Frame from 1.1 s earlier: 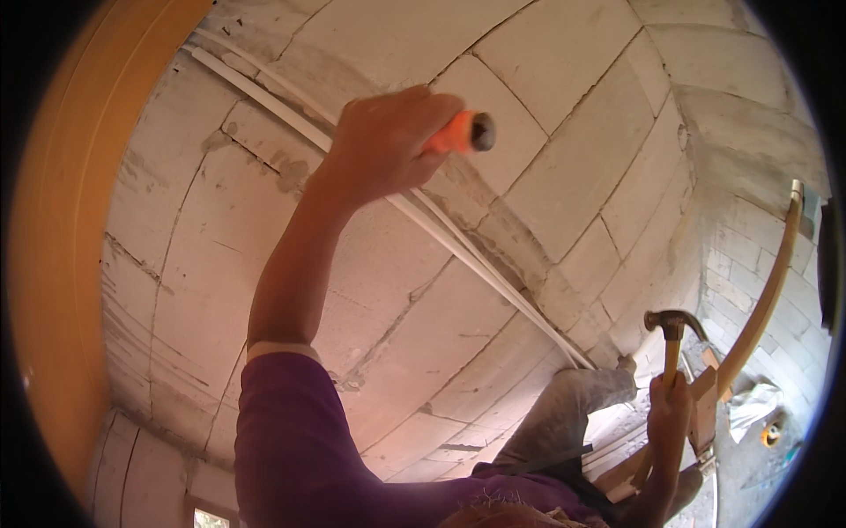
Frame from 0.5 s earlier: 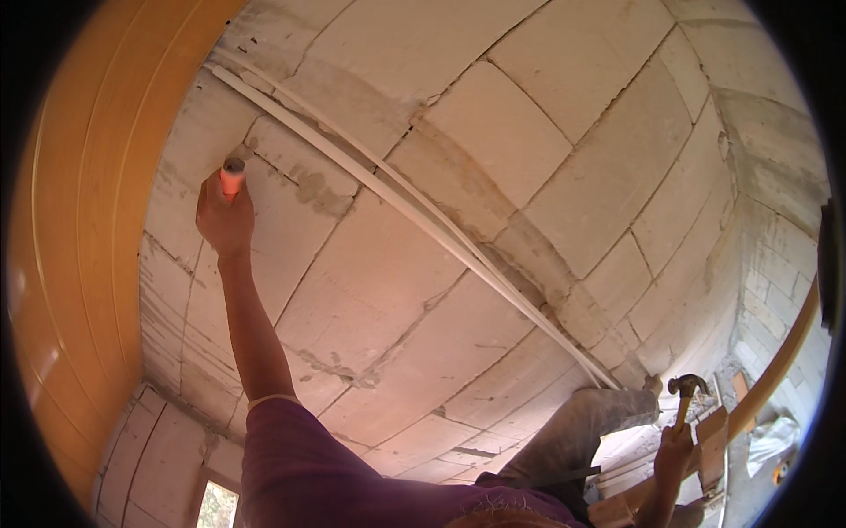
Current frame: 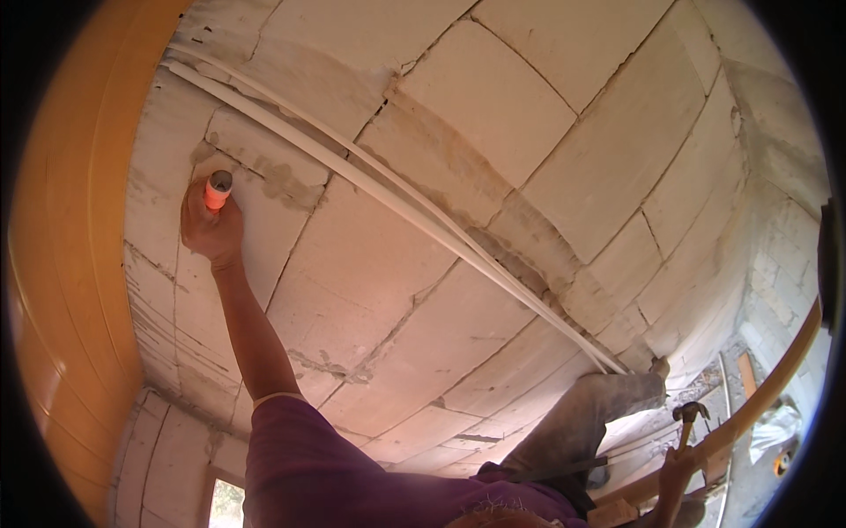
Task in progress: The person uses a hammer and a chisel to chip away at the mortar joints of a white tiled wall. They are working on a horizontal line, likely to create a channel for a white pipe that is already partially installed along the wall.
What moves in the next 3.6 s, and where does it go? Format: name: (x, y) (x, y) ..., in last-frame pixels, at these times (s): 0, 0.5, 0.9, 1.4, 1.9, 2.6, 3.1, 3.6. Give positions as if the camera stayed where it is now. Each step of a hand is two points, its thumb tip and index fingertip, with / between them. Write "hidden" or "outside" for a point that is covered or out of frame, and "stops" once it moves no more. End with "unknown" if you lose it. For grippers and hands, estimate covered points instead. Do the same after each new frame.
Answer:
chisel with orange handle: (215, 197) (202, 210) (195, 208) (198, 203) (305, 116) (372, 91) (369, 78) (371, 96)
claw hammer with yellow handle: (685, 434) (678, 456) (675, 473) (680, 464) (688, 423) (682, 356) (581, 205) (666, 98)
left hand: (217, 184)/(208, 177) (210, 184)/(198, 183) (210, 182)/(196, 182) (213, 174)/(199, 178) (283, 87)/(299, 53) (362, 69)/(355, 69) (379, 76)/(354, 73) (362, 75)/(360, 86)
right hand: (673, 449)/(677, 454) (675, 476)/(678, 482) (671, 494)/(674, 500) (674, 482)/(677, 488) (677, 437)/(682, 446) (665, 372)/(668, 386) (361, 38)/(447, 54) outside

